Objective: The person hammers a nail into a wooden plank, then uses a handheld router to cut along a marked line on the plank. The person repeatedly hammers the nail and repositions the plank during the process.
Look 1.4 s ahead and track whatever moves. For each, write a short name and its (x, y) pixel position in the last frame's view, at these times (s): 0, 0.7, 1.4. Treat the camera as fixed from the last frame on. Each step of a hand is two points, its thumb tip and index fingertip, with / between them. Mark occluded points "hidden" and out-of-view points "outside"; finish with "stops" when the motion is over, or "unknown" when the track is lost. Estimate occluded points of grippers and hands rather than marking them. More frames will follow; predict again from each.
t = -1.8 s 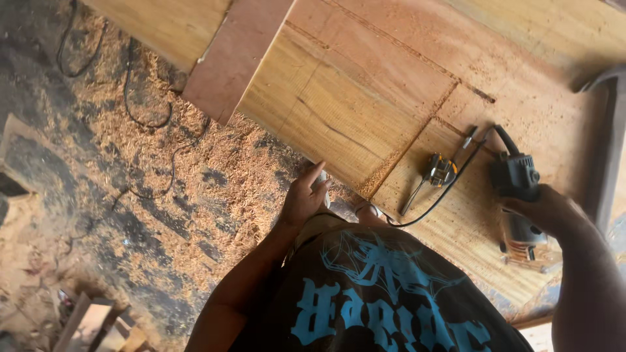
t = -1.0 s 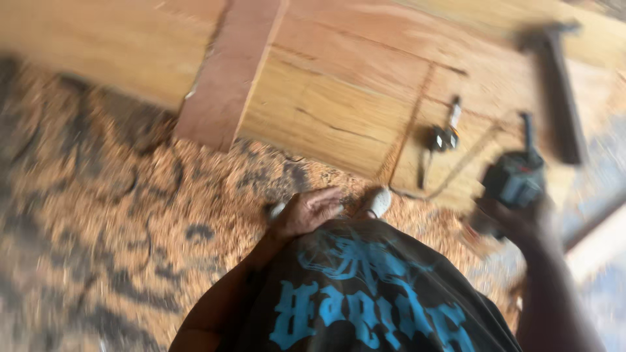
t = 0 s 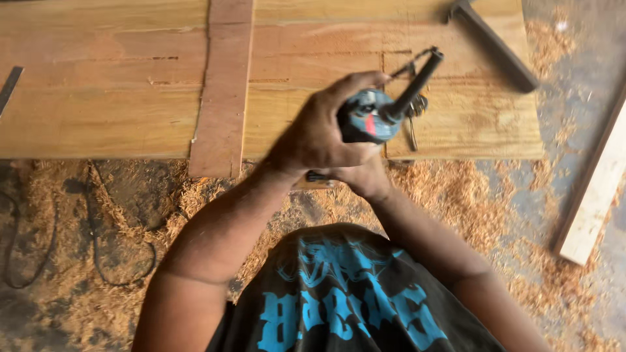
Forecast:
blue-gray corded handheld router: (364, 122) (292, 117) (318, 114)
left hand: (372, 153)/(381, 80) (291, 112)/(284, 99) (322, 131)/(329, 77)
right hand: (328, 168)/(330, 132) (265, 153)/(280, 118) (288, 134)/(304, 110)

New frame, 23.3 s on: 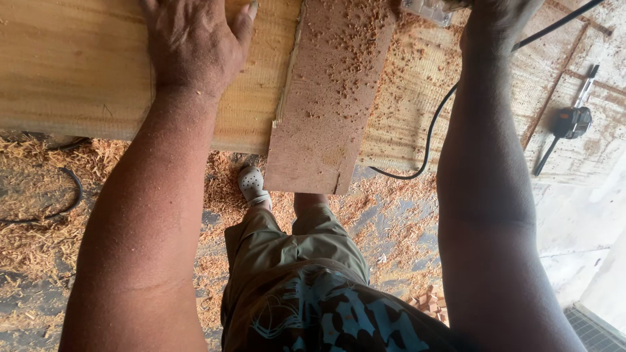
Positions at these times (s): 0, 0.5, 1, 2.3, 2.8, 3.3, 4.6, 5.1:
blue-gray corded handheld router: hidden (437, 22) (450, 20) (483, 87) (452, 76) (449, 76) (454, 72) (454, 71)

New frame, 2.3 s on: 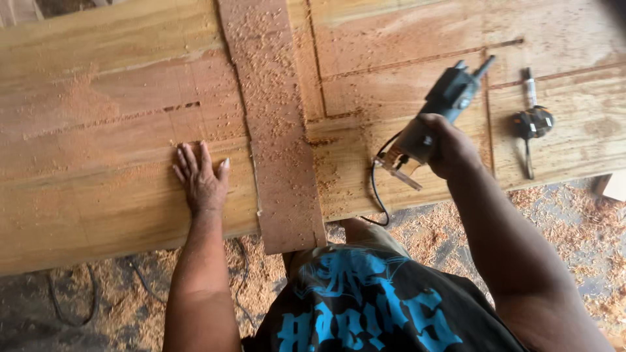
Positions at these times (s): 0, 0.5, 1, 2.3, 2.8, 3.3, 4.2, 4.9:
blue-gray corded handheld router: (432, 123) (415, 119) (409, 122) (408, 119) (403, 121) (402, 120) (403, 117) (403, 112)
left hand: (227, 158)/(199, 137) (203, 210)/(181, 201) (205, 256)/(178, 253) (208, 291)/(182, 292) (197, 294)/(166, 295) (199, 293)/(172, 292) (214, 297)/(188, 294) (229, 261)/(209, 254)
right hand: (427, 117)/(421, 121) (424, 107)/(432, 128) (413, 72)/(431, 72) (426, 97)/(438, 69) (419, 103)/(424, 70) (416, 103)/(421, 71) (423, 87)/(425, 70) (549, 116)/(546, 125)

